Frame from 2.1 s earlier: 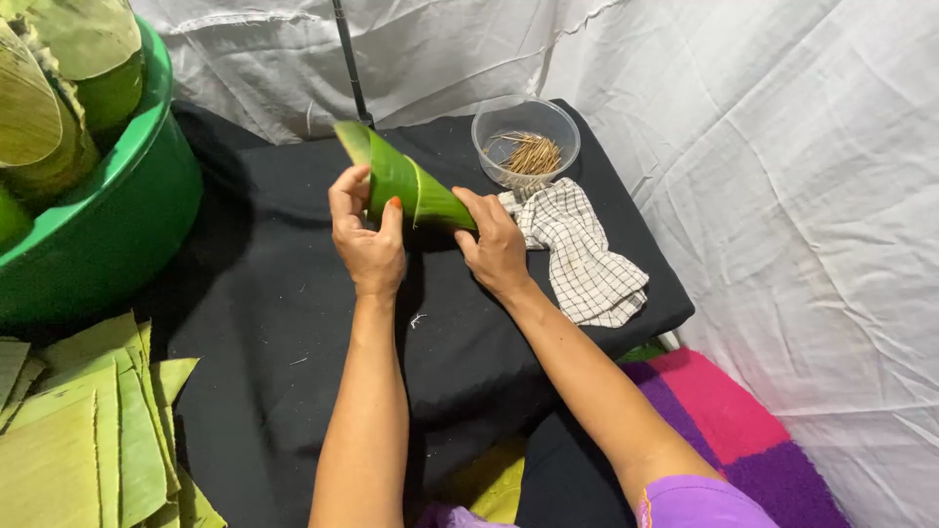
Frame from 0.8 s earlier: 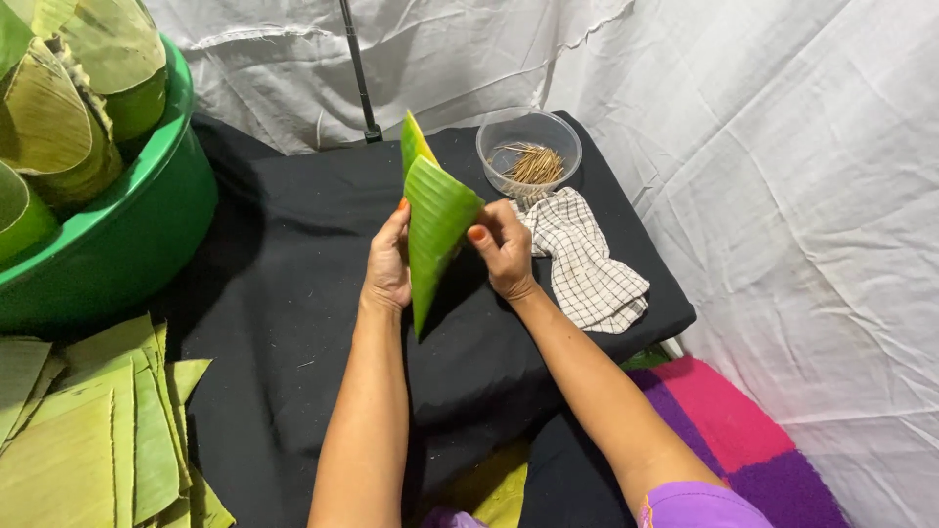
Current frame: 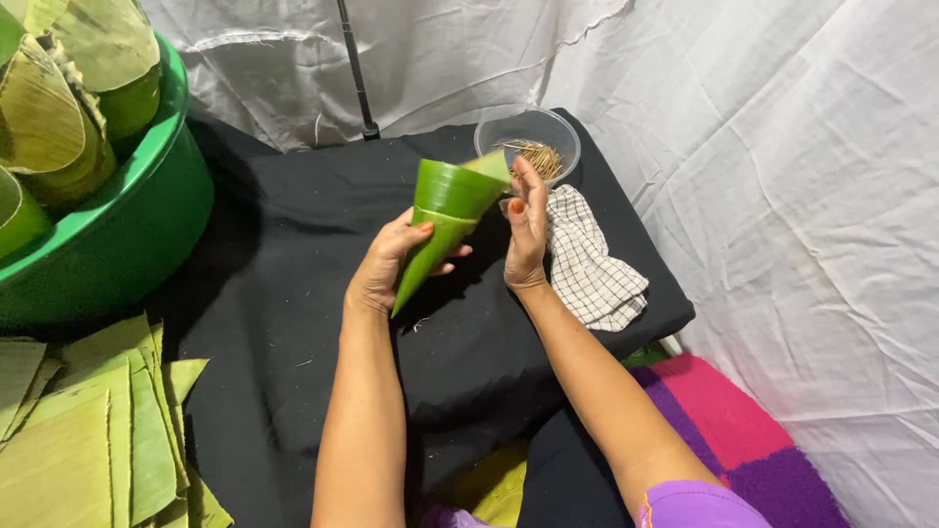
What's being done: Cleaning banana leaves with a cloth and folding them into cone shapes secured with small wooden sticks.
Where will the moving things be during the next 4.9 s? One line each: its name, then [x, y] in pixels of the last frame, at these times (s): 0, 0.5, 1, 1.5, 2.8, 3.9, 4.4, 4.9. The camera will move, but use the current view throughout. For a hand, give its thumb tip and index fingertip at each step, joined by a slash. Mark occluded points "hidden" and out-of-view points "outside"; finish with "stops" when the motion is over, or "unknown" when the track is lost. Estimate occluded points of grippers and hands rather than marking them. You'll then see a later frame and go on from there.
banana leaf cone: [446, 217] [462, 210] [463, 207] [479, 203] [473, 201] [498, 219] [449, 355] [307, 411]
left hand: [430, 222]/[442, 202] [433, 210]/[453, 215] [424, 207]/[451, 222] [442, 216]/[454, 206] [435, 215]/[457, 222] [458, 227]/[469, 238] [389, 348]/[394, 392] [214, 494]/[218, 415]
right hand: [515, 196]/[520, 154] [507, 194]/[514, 162] [515, 195]/[499, 169] [527, 184]/[518, 186] [523, 187]/[514, 157] [565, 186]/[557, 161] [537, 352]/[502, 269] [398, 365]/[371, 332]

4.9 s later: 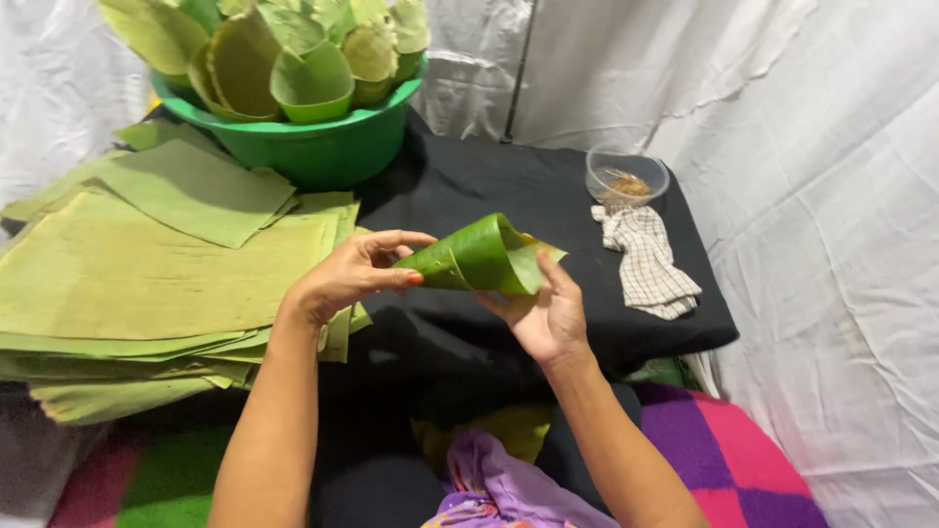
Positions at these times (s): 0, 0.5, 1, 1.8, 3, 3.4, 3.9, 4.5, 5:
banana leaf cone: [478, 258] [451, 218] [389, 181] [334, 82] [233, 50] [263, 69] stops
left hand: [419, 280]/[429, 242] [347, 214]/[337, 198] [298, 179]/[291, 167] [260, 120]/[261, 111] [228, 66]/[214, 75] [241, 88]/[230, 71] [329, 146]/[316, 96] [328, 175]/[313, 116] [278, 244]/[239, 223]
right hand: [543, 247]/[521, 234] [513, 200]/[510, 174] [426, 163]/[424, 141] [392, 107]/[375, 65] [290, 96]/[297, 56] [324, 158]/[309, 104] [356, 142]/[367, 79] [353, 197]/[343, 136] [334, 308]/[324, 273]

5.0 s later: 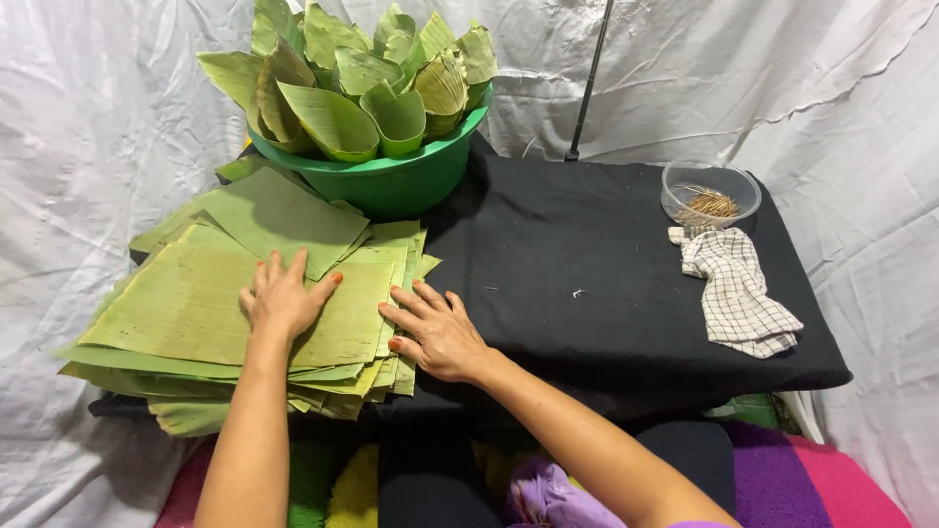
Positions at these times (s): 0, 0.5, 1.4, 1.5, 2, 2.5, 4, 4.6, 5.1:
rectangular banana leaf sheet: [227, 298] [227, 298] [239, 317] [242, 320] [281, 310] [316, 314] [569, 263] [614, 273] [599, 268]
left hand: [339, 274]/[305, 254] [383, 291]/[370, 262] [385, 349]/[380, 321] [357, 347]/[352, 316] [216, 326]/[164, 313] [205, 345]/[140, 327] [444, 284]/[453, 262] [496, 289]/[506, 268] [518, 281]/[526, 259]
right hand: [392, 343]/[382, 307] [391, 339]/[384, 300] [393, 322]/[402, 323] [394, 324]/[405, 325] [400, 315]/[406, 317] [429, 300]/[437, 289] [686, 276]/[687, 269] [721, 278]/[720, 267] [690, 283]/[708, 259]

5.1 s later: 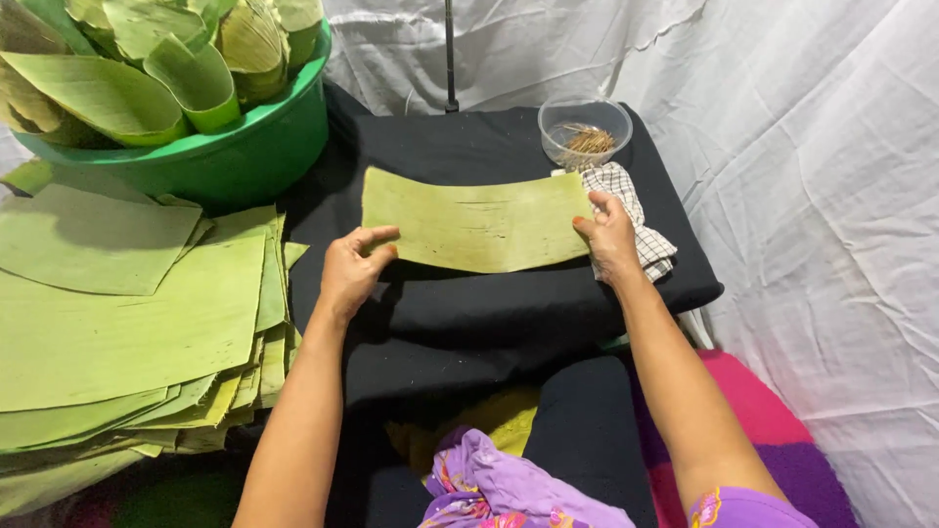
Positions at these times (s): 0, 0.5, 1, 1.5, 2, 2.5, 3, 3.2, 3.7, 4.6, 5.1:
rectangular banana leaf sheet: [478, 224] [482, 237] [484, 249] [496, 242] [482, 252] [485, 252] [493, 241] [483, 252] [490, 238] [489, 239] [488, 246]
white checkered cloth: [634, 223] [627, 217] [612, 184] [472, 256] [527, 236] [537, 256] [453, 257] [518, 247] [447, 277] [460, 262] [475, 248]
left hand: [396, 254]/[401, 229] [404, 272]/[402, 238] [395, 271]/[403, 234] [394, 274]/[394, 229] [401, 269]/[398, 229] [395, 263]/[395, 228] [403, 264]/[395, 230] [402, 264]/[393, 228] stops
right hand: [576, 221]/[590, 194] [605, 213]/[594, 201] [623, 180]/[616, 147] [426, 251]/[418, 223] [498, 219]/[476, 190] [515, 243]/[499, 217] [431, 246]/[413, 219] [499, 233]/[482, 208] [418, 259]/[394, 238] [448, 244]/[422, 221] [459, 223]/[440, 203]

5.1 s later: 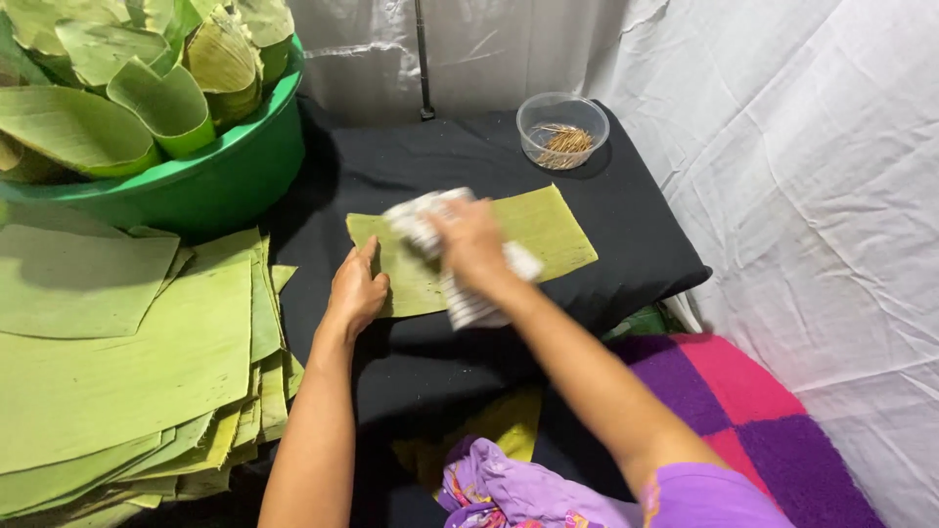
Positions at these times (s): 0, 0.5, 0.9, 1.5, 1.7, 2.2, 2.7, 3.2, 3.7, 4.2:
rectangular banana leaf sheet: [474, 252] [468, 258] [471, 250] [468, 258] [472, 248] [466, 258] [464, 258] [475, 249] [456, 248] [386, 206]
white checkered cloth: [461, 255] [544, 246] [433, 290] [510, 249] [426, 277] [552, 246] [498, 254] [441, 272] [615, 239] [626, 250]
left hand: [382, 281]/[373, 238] [378, 284]/[363, 239] [378, 284]/[364, 240] [379, 288]/[367, 243] [377, 287]/[364, 242] [375, 288]/[361, 243] [375, 288]/[363, 242] [379, 287]/[367, 244] [369, 270]/[357, 224] [298, 233]/[284, 187]
right hand: [442, 232]/[422, 212] [526, 222]/[517, 212] [408, 272]/[379, 256] [500, 225]/[478, 210] [424, 252]/[400, 234] [536, 227]/[520, 205] [475, 249]/[443, 231] [417, 266]/[385, 247] [583, 221]/[570, 206] [453, 196]/[445, 152]

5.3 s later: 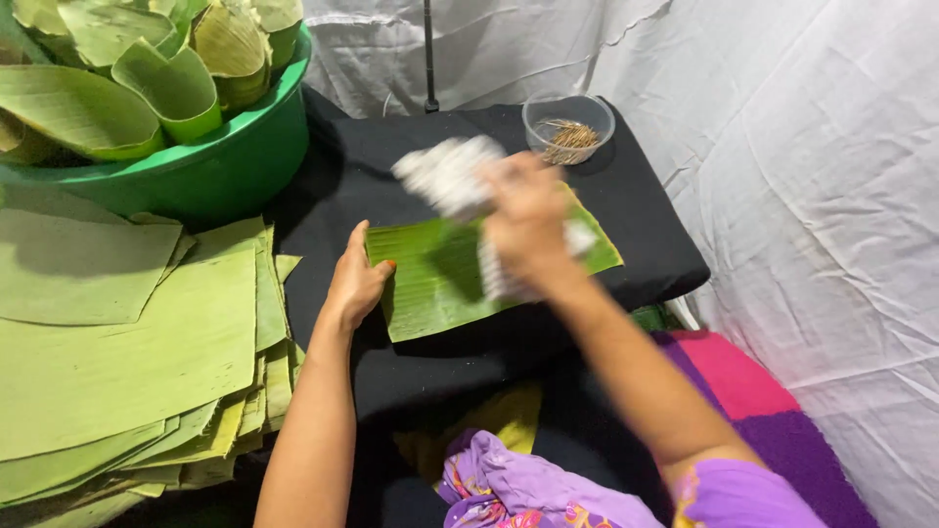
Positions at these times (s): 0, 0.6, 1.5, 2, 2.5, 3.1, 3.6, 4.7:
rectangular banana leaf sheet: [472, 271] [484, 266] [484, 270] [487, 265] [502, 251] [498, 256] [487, 259] [479, 259]
white checkered cloth: [484, 208] [589, 227] [525, 224] [571, 240] [450, 271] [470, 256] [626, 230] [670, 234]
left hand: [389, 268]/[364, 224] [386, 275]/[357, 230] [384, 273]/[359, 226] [381, 274]/[363, 226] [381, 274]/[363, 226] [387, 265]/[362, 224] [380, 257]/[390, 242] [423, 255]/[392, 204]
right hand: [497, 213]/[475, 171] [575, 215]/[551, 198] [512, 233]/[487, 200] [569, 240]/[537, 210] [446, 270]/[405, 250] [465, 267]/[429, 239] [619, 216]/[599, 190] [569, 193]/[562, 177]

